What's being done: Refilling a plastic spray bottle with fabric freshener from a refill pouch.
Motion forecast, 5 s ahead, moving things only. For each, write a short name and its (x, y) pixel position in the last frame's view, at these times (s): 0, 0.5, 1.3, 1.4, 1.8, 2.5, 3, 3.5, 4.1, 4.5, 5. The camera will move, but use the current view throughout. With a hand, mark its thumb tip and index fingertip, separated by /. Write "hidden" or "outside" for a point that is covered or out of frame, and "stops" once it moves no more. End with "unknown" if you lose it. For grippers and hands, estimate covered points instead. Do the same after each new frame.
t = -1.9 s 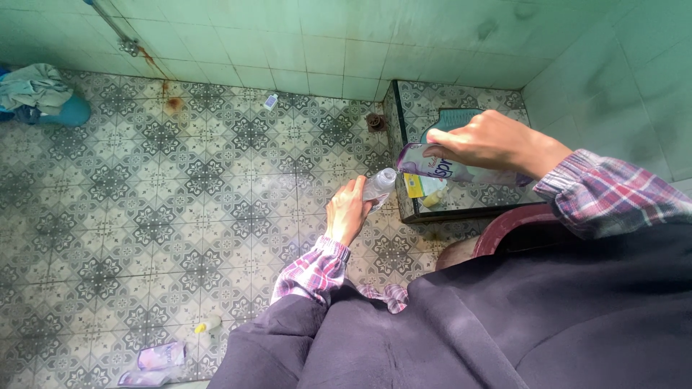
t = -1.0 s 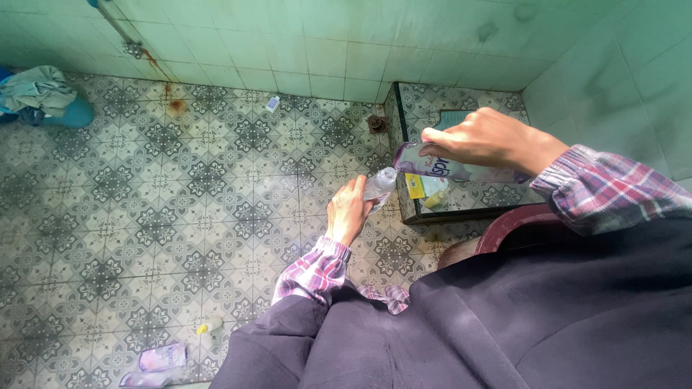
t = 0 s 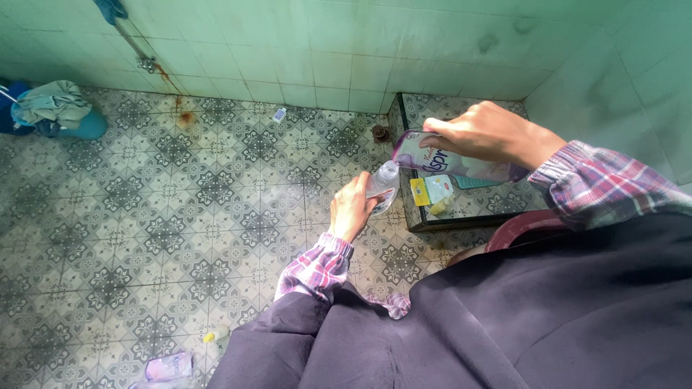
clear plastic spray bottle: (383, 187) (379, 175) (370, 125) (370, 133) (385, 179) (398, 219) (382, 234) (332, 218) (293, 220) (311, 221) (315, 236)
purple Kispray refill pouch: (454, 160) (448, 152) (468, 111) (464, 117) (454, 160) (421, 203) (408, 210) (406, 211) (394, 213) (376, 221) (389, 217)
left hand: (375, 201)/(367, 175) (373, 187)/(363, 162) (367, 137)/(364, 118) (368, 144)/(370, 124) (379, 186)/(387, 161) (399, 227)/(402, 208) (382, 241)/(386, 220) (327, 226)/(323, 200) (261, 210)/(312, 204) (284, 204)/(319, 203) (293, 230)/(327, 211)
right hand: (429, 147)/(431, 134) (437, 134)/(446, 117) (506, 76)/(490, 79) (499, 84)/(483, 88) (479, 137)/(466, 138) (436, 188)/(425, 185) (409, 223)/(405, 213) (419, 214)/(416, 204) (411, 215)/(407, 204) (394, 222)/(388, 212) (406, 217)/(401, 204)

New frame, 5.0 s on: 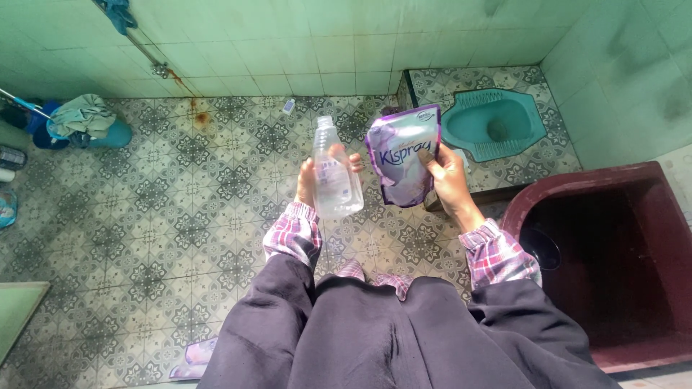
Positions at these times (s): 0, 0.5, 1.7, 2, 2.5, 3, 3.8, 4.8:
clear plastic spray bottle: (335, 173) (348, 162) (362, 158) stops
purple Kispray refill pouch: (404, 156) (420, 145) (429, 95) (431, 95) (431, 95) (433, 92) stops
left hand: (315, 166)/(345, 151) (344, 169)/(353, 132) (368, 167)/(361, 139) stops
right hand: (421, 153)/(415, 143) (436, 142)/(431, 131) (444, 82)/(430, 71) (439, 84)/(431, 75) (435, 83)/(427, 76) (437, 82)/(429, 76) (435, 76)/(428, 71) (431, 75)/(425, 68)

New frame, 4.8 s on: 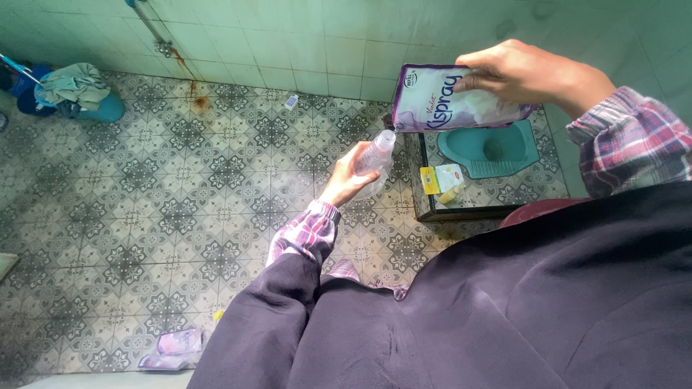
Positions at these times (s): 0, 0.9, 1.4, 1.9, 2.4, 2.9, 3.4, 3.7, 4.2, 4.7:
right hand: (460, 88)/(454, 80) (457, 86)/(452, 76) (455, 82)/(450, 76) (451, 85)/(447, 77) (452, 85)/(443, 76) (448, 87)/(442, 75) (449, 86)/(442, 76) (448, 88)/(440, 76) stops

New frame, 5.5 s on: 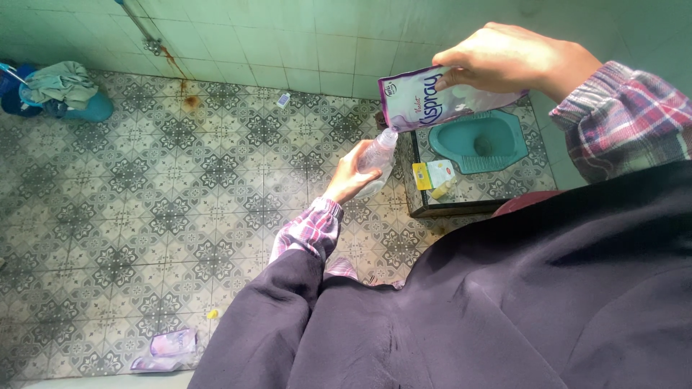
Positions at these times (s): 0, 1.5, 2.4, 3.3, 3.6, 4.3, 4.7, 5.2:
right hand: (441, 89)/(439, 74) (440, 90)/(440, 76) (439, 92)/(437, 77) (434, 94)/(436, 81) (432, 94)/(430, 77) (429, 93)/(427, 75) (428, 94)/(422, 68) (426, 92)/(421, 65)

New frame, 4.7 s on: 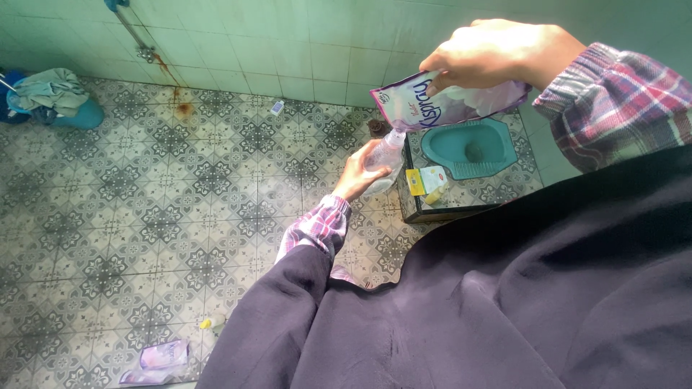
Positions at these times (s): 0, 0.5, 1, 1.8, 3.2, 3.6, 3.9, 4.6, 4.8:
purple Kispray refill pouch: (447, 96) (445, 95) (442, 94) (442, 96) (437, 95) (434, 94) (431, 96) (425, 100) (424, 101)
right hand: (432, 97)/(426, 72) (430, 95)/(424, 70) (426, 93)/(424, 70) (446, 110)/(421, 69) (443, 106)/(418, 72) (443, 105)/(417, 71) (441, 106)/(411, 72) (435, 108)/(407, 80) (434, 108)/(405, 80)

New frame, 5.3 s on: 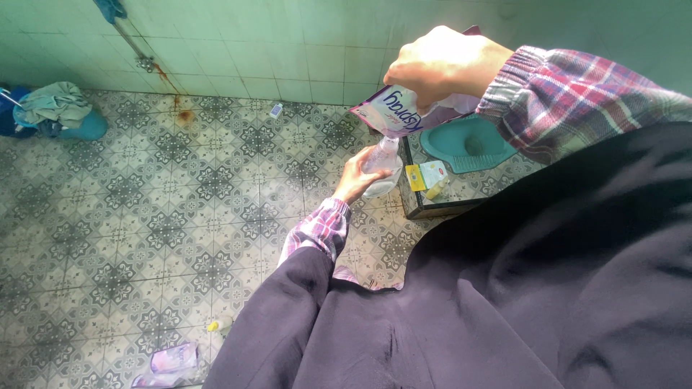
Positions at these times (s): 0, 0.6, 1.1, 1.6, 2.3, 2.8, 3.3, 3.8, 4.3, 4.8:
purple Kispray refill pouch: (413, 104) (407, 103) hidden hidden (412, 98) (408, 102) (411, 100) (415, 98) (417, 100) (439, 103)
right hand: (434, 90)/(409, 64) (491, 86)/(472, 63) unknown

